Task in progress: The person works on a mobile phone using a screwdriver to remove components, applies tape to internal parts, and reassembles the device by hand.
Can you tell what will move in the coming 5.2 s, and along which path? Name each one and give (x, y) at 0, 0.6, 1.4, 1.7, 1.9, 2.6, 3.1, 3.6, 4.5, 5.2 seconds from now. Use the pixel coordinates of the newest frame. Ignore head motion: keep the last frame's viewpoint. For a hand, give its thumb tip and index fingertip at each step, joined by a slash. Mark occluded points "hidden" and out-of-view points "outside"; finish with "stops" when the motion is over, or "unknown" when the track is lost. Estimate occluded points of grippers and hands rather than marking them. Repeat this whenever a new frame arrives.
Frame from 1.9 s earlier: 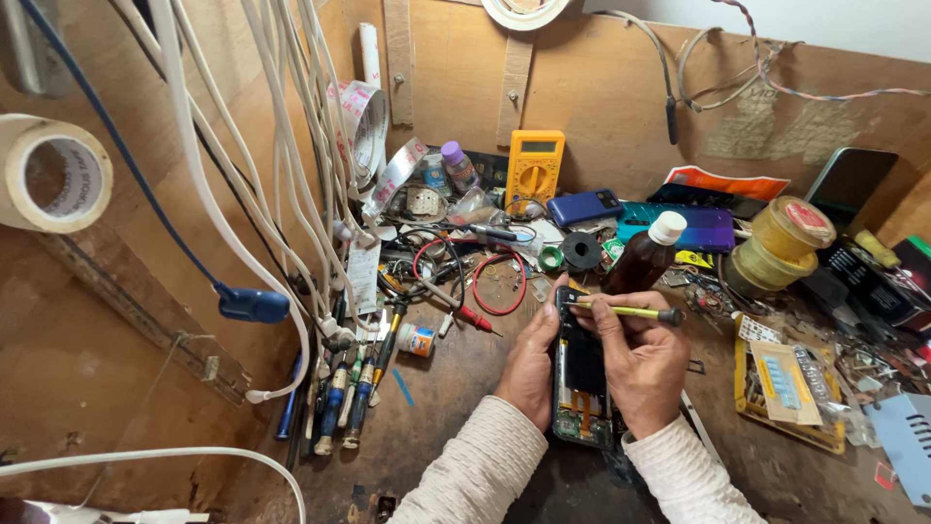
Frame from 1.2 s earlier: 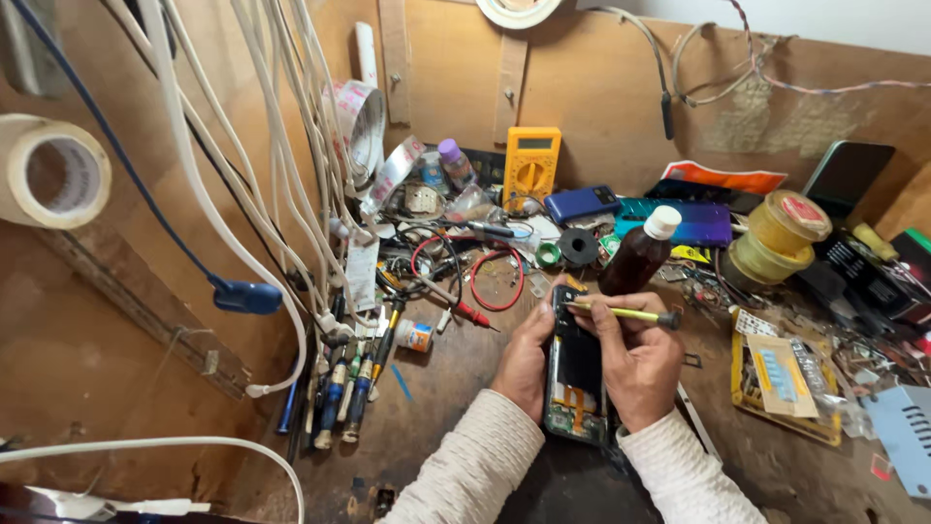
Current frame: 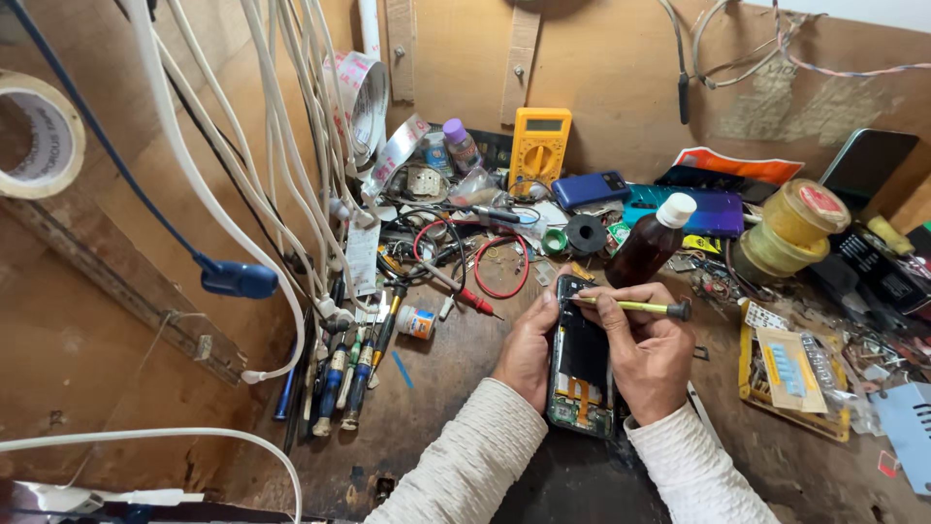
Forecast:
yellow screwdriver with black cap: (640, 307) (654, 311) (649, 358) (648, 358) (646, 359) (650, 364) (657, 365) (653, 365) (657, 362) (625, 354)
left hand: (552, 293)/(570, 266) (553, 290)/(574, 267) (549, 278)/(580, 244) (548, 278)/(576, 253) (564, 281)/(580, 260) (585, 305)/(584, 269) (595, 331)/(587, 266) (598, 319)/(591, 293) (588, 321)/(599, 297) (596, 334)/(590, 299)
right hand: (602, 301)/(605, 298) (616, 300)/(618, 297) (628, 355)/(617, 383) (622, 357)/(613, 375) (619, 360)/(611, 376) (623, 360)/(615, 382) (631, 363)/(616, 376) (625, 363)/(613, 381) (637, 364)/(622, 380) (618, 360)/(618, 309)

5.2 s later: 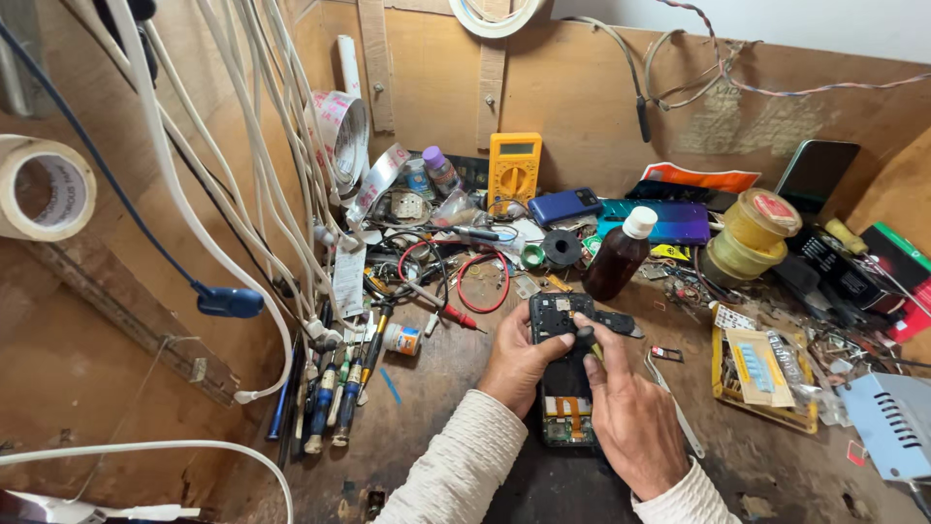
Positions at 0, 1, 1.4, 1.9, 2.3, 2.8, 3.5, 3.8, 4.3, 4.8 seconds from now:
opened black smartphone: (564, 370) (567, 366) (569, 367) (512, 352) (534, 393) (511, 391) (560, 386) (555, 385) stops
yellow screwdriver with black cap: (596, 354) (654, 329) (661, 357) (664, 404) (647, 404) (608, 399) (638, 412) (639, 411) (639, 418) (646, 417)
black battery with gold lettering: hidden (611, 382) (611, 382) (611, 382) (609, 393) (576, 389) hidden hidden hidden hidden
left hand: (572, 338)/(564, 305) (548, 315)/(559, 301) (534, 299)/(556, 297) (473, 293)/(494, 297) (499, 324)/(515, 324) (477, 320)/(495, 325) (537, 334)/(506, 305) (524, 337)/(506, 307) (510, 367)/(521, 330) (514, 451)/(553, 382)
right hand: (591, 360)/(588, 312) (638, 321)/(622, 302) (633, 347)/(628, 354) (643, 402)/(652, 405) (613, 409)/(647, 411) (568, 405)/(618, 412) (600, 413)/(626, 422) (602, 413)/(622, 421) (610, 417)/(616, 417) (618, 418)/(620, 421)

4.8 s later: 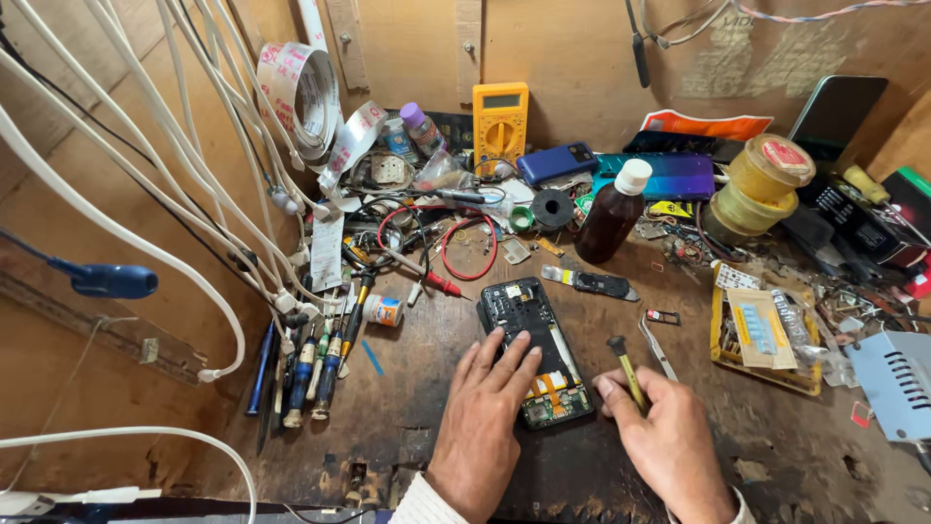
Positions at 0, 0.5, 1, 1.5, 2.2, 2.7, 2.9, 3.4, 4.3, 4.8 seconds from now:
opened black smartphone: (534, 351) (531, 351) (511, 342) (513, 338) (499, 303) (506, 304) (505, 308) (511, 342) stops
yellow screwdriver with black cap: (633, 381) (619, 362) (556, 317) (551, 309) (547, 289) (552, 303) (552, 307) (502, 300) hidden hidden
left hand: (495, 420)/(534, 349) (499, 415)/(531, 345) (505, 404)/(526, 343) (509, 399)/(525, 342) (537, 348)/(520, 291) (546, 363)/(527, 312) (547, 366)/(529, 318) (516, 355)/(486, 311) (41, 308)/(93, 246) outside
right hand: (604, 384)/(607, 386) (598, 354)/(580, 341) (549, 328)/(540, 288) (553, 326)/(547, 278) (545, 300)/(545, 262) (547, 313)/(550, 274) (546, 315)/(547, 272) (503, 306)/(510, 282) outside outside

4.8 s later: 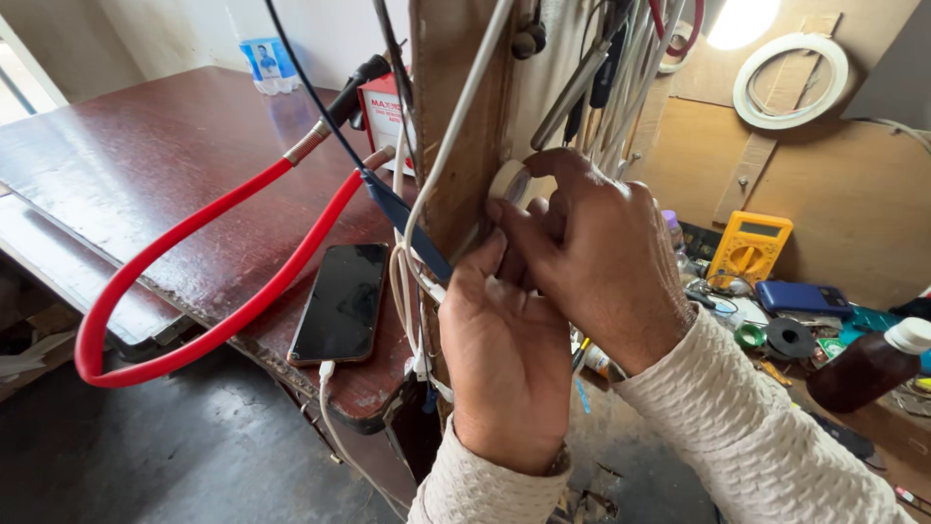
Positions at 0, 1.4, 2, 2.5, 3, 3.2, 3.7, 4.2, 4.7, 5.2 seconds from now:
small white tape roll: (509, 188) (822, 454) (814, 461) (819, 469) (819, 473) (824, 479) (834, 489) (839, 494) (825, 484) (818, 482)
left hand: (487, 239)/(513, 197) (803, 453)/(820, 438) (800, 460)/(807, 447) (809, 470)/(810, 453) (792, 463)/(811, 447) (801, 464)/(825, 450) (812, 480)/(819, 473) (806, 474)/(823, 468) (787, 456)/(826, 480) (788, 478)/(798, 465)
right hand: (498, 203)/(529, 165) (863, 470)/(850, 444) (846, 475)/(829, 450) (834, 491)/(841, 461) (860, 498)/(860, 466) (855, 503)/(853, 469) (843, 506)/(860, 482) (839, 505)/(856, 482) (839, 506)/(855, 478) (859, 504)/(858, 481)

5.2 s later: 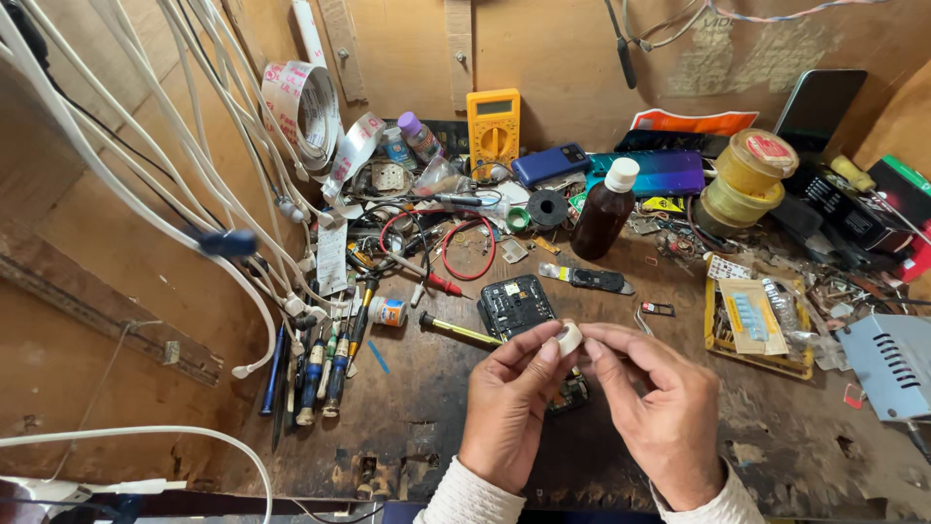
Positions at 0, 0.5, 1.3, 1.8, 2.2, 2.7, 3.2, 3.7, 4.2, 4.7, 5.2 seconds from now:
small white tape roll: (567, 339) (563, 342) (565, 348) (561, 346) (561, 350) (556, 346) (562, 348) (546, 343) (553, 359) (551, 349) (556, 351)
left hand: (549, 346)/(558, 325) (549, 351)/(554, 329) (551, 357)/(555, 336) (547, 357)/(552, 337) (548, 359)/(552, 340) (541, 356)/(547, 337) (546, 358)/(553, 339) (554, 357)/(534, 315) (571, 370)/(549, 345) (556, 367)/(536, 337) (556, 378)/(540, 348)
right hand: (594, 347)/(590, 326) (583, 346)/(582, 329) (586, 348)/(587, 329) (585, 349)/(582, 330) (579, 351)/(579, 334) (578, 354)/(575, 335) (583, 348)/(582, 331) (581, 358)/(576, 345) (575, 361)/(570, 350) (585, 354)/(579, 336) (575, 360)/(577, 344)

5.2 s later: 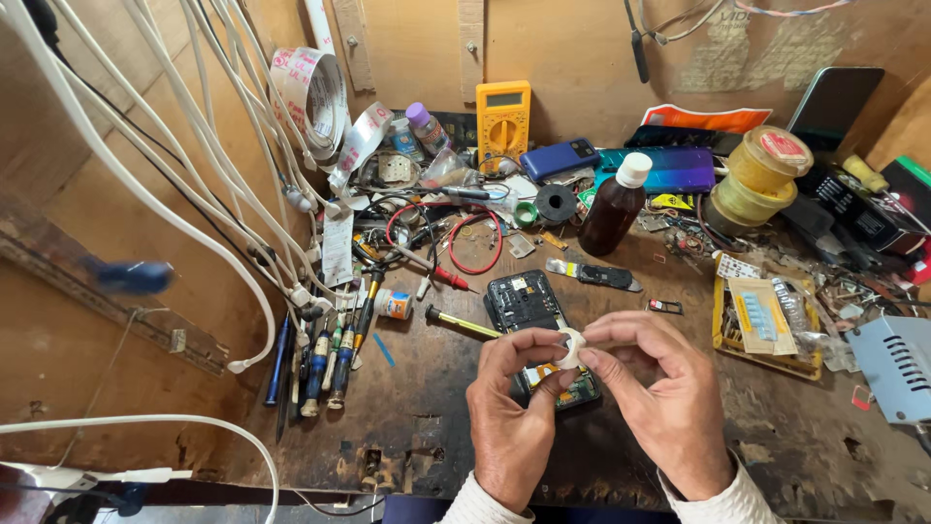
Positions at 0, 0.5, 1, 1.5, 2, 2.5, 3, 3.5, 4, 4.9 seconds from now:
small white tape roll: (569, 348) (573, 353) (562, 353) (551, 351) (558, 355) (557, 359) (555, 360) (549, 362) (533, 358) (439, 342)
left hand: (568, 375)/(553, 343) (575, 382)/(560, 341) (567, 368)/(541, 327) (555, 358)/(522, 319) (564, 364)/(533, 324) (559, 368)/(530, 328) (558, 368)/(529, 331) (552, 373)/(522, 333) (539, 368)/(506, 336) (450, 357)/(436, 324)
right hand: (588, 358)/(591, 341) (595, 346)/(600, 344) (589, 348)/(597, 348) (607, 336)/(607, 324) (589, 361)/(589, 346) (606, 348)/(607, 338) (580, 368)/(583, 353) (572, 373)/(581, 359) (558, 368)/(567, 354) (592, 320)/(572, 322)

